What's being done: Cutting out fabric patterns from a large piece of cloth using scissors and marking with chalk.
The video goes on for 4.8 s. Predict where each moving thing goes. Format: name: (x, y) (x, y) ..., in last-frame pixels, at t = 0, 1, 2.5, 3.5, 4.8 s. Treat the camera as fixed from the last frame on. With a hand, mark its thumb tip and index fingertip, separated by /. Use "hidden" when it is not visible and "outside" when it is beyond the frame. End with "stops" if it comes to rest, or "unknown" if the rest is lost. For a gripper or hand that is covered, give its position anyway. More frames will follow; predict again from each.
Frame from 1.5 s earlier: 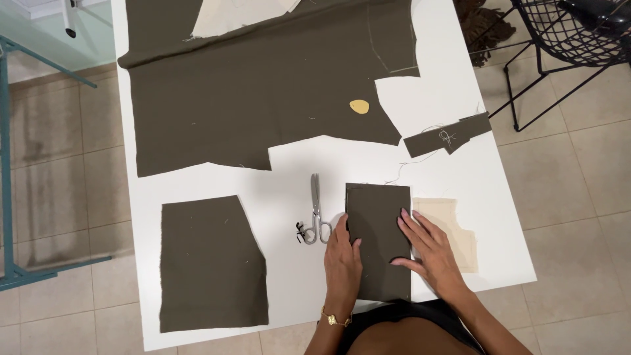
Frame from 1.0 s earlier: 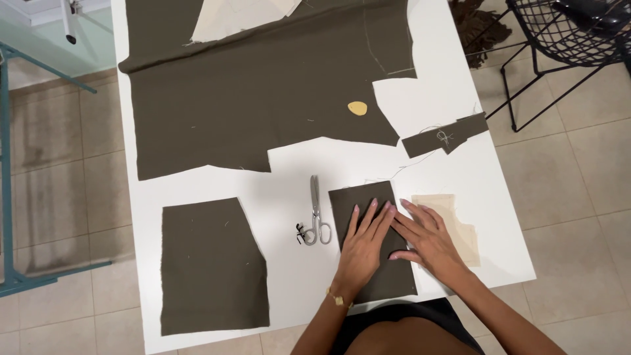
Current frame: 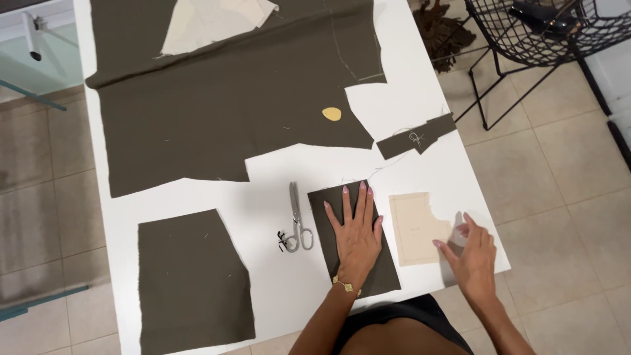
folded olive fabric piece: (353, 239) (353, 239) (356, 239) (356, 239) (395, 229)
small beige pattern piece: (417, 230) (359, 233) (356, 231) (358, 231) hidden
left hand: (381, 215)/(370, 187) (350, 238)/(344, 225) (332, 245)/(320, 224) (333, 243)/(319, 226) (382, 238)/(381, 214)
right hand: (437, 244)/(463, 217) (387, 240)/(388, 229) (382, 234)/(385, 218) (382, 234)/(384, 216) (443, 205)/(434, 197)

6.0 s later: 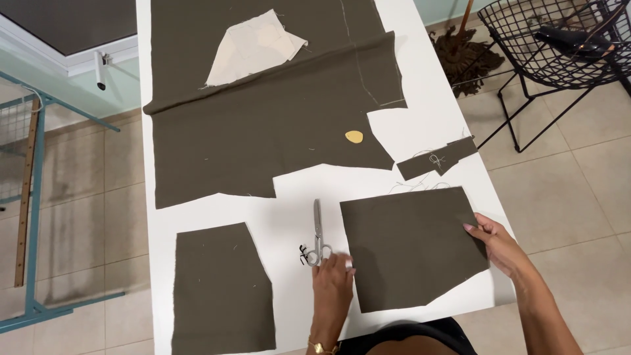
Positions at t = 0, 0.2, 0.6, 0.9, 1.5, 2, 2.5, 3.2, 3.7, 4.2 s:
folded olive fabric piece: (414, 248) (415, 248) (401, 250) (382, 254) (380, 252) (380, 252) (380, 252) (379, 251) (371, 256) (381, 255)
small beige pattern piece: hidden hidden hidden (383, 247) (385, 247) (384, 247) (384, 247) (384, 243) (373, 254) (387, 256)
left hand: (350, 268)/(350, 257) (351, 258)/(346, 231) (377, 255)/(377, 239) (360, 250)/(357, 244) (362, 262)/(353, 241) (355, 255)/(350, 241) (355, 254)/(354, 241) (388, 265)/(403, 251) (383, 263)/(399, 251) (390, 269)/(417, 259)
right hand: (464, 225)/(456, 222) (464, 225)/(458, 225) (434, 226)/(429, 214) (402, 254)/(392, 235) (406, 246)/(409, 238) (407, 247)/(410, 238) (408, 246)/(398, 234) (408, 245)/(397, 211) (425, 263)/(419, 250) (361, 145)/(364, 136)

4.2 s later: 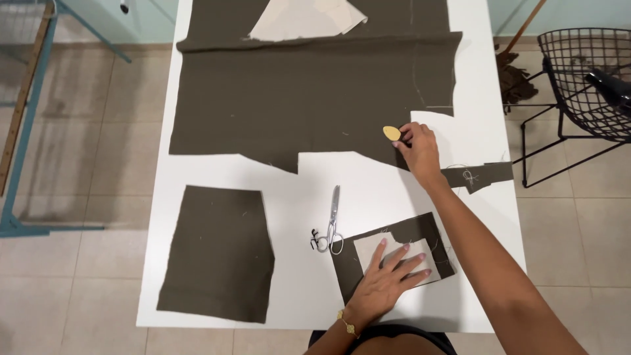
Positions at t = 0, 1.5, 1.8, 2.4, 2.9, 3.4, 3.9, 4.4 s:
small beige pattern piece: (396, 260) (403, 264) (408, 265) (413, 265) stops
yellow tailor's chalk: (391, 133) (459, 272) (468, 272) (473, 271) (473, 273) (471, 245) (428, 242) (419, 232)
left hand: (397, 273)/(429, 271) (394, 276)/(404, 258) (398, 282)/(406, 260) (385, 273)/(400, 269) (380, 277)/(397, 275) (426, 282)/(446, 271) (428, 280)/(439, 268) (426, 278)/(432, 276)
right hand: (395, 143)/(401, 133) (433, 268)/(439, 277) (442, 267)/(449, 280) (446, 269)/(457, 280) (446, 270)/(461, 278) (473, 236)/(459, 239) (426, 246)/(429, 247) (417, 233)/(422, 237)

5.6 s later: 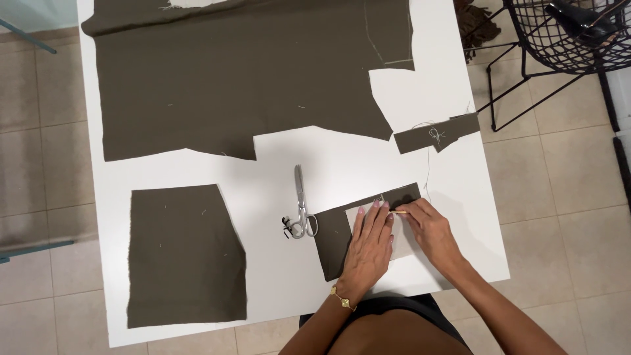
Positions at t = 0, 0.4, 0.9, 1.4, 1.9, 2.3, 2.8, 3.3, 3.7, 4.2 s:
yellow tailor's chalk: (400, 212) (420, 209) (397, 199) (384, 197) (372, 201) (364, 204) (346, 207) (355, 212) (353, 213) (361, 220)
left hand: (389, 236)/(392, 216) (392, 236)/(391, 215) (391, 237)/(391, 215) (389, 236)/(391, 216) (387, 238)/(391, 221) (388, 238)/(392, 217) (386, 238)/(390, 224) (354, 257)/(365, 245) (358, 255)/(362, 251) (324, 249)/(338, 222)
right hand: (405, 215)/(398, 206) (423, 211)/(415, 209) (399, 202)/(391, 195) (388, 201)/(379, 195) (377, 203)/(368, 196) (369, 204)/(360, 199) (350, 209)/(343, 204) (352, 215)/(356, 212) (350, 217)/(353, 214) (355, 223)/(360, 218)

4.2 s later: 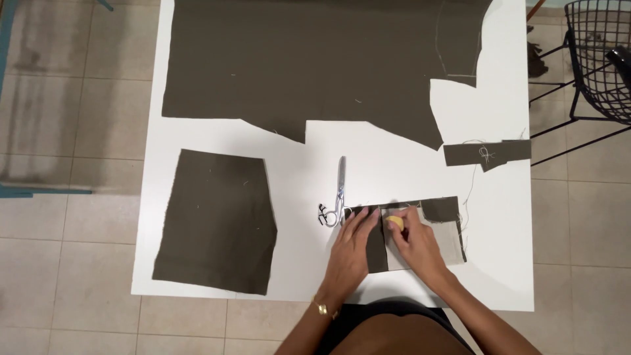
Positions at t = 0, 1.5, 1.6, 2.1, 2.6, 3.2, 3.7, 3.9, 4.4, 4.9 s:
yellow tailor's chalk: (395, 223) (406, 275) (440, 254) (498, 232) stops
silver scissors: (340, 195) (340, 195) (340, 195) (332, 181) (359, 221) (409, 311) (356, 342) (361, 350) (400, 314) (394, 300)
left hand: (358, 243)/(378, 219) (351, 235)/(382, 214) (351, 234)/(382, 215) (332, 188)/(324, 169) (362, 213)/(366, 202) (423, 297)/(434, 302) (345, 288)/(347, 319) (346, 285)/(346, 318) (358, 280)/(376, 268) (373, 270)/(381, 263)
right hand: (390, 224)/(395, 220) (403, 277)/(404, 274) (445, 259)/(441, 249) (505, 245)/(514, 229) (474, 293)/(460, 275) (404, 331)/(395, 306) (385, 350)/(359, 344) outside/(361, 342) (388, 338)/(390, 331) (379, 312)/(382, 320)

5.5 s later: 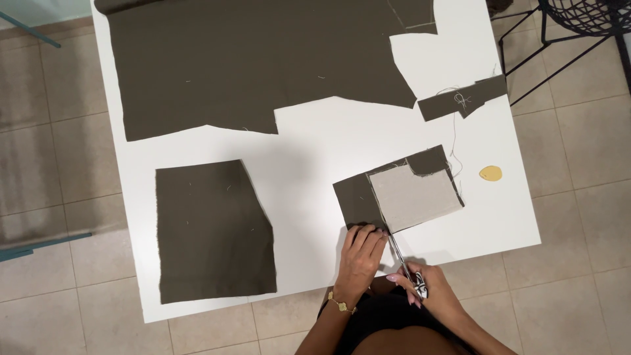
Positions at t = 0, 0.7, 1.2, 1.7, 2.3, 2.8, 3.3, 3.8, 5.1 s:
silver scissors: (404, 264) (402, 259) (400, 254) (398, 245) (397, 240) (402, 235) (407, 231) (409, 227) (402, 214)
left hand: (383, 238)/(384, 237) (383, 239)/(385, 237) (385, 241)/(385, 239) (385, 242)/(385, 241) (386, 243)/(387, 240) (356, 191)/(334, 178) (377, 193)/(350, 216) (379, 193)/(353, 215) (381, 193)/(376, 195)
right hand: (389, 277)/(398, 285) (389, 274)/(399, 283) (387, 267)/(396, 276) (386, 259)/(402, 275) (385, 254)/(403, 267) (412, 259)/(406, 245) (401, 245)/(410, 259) (398, 241)/(413, 253) (397, 233)/(418, 242)

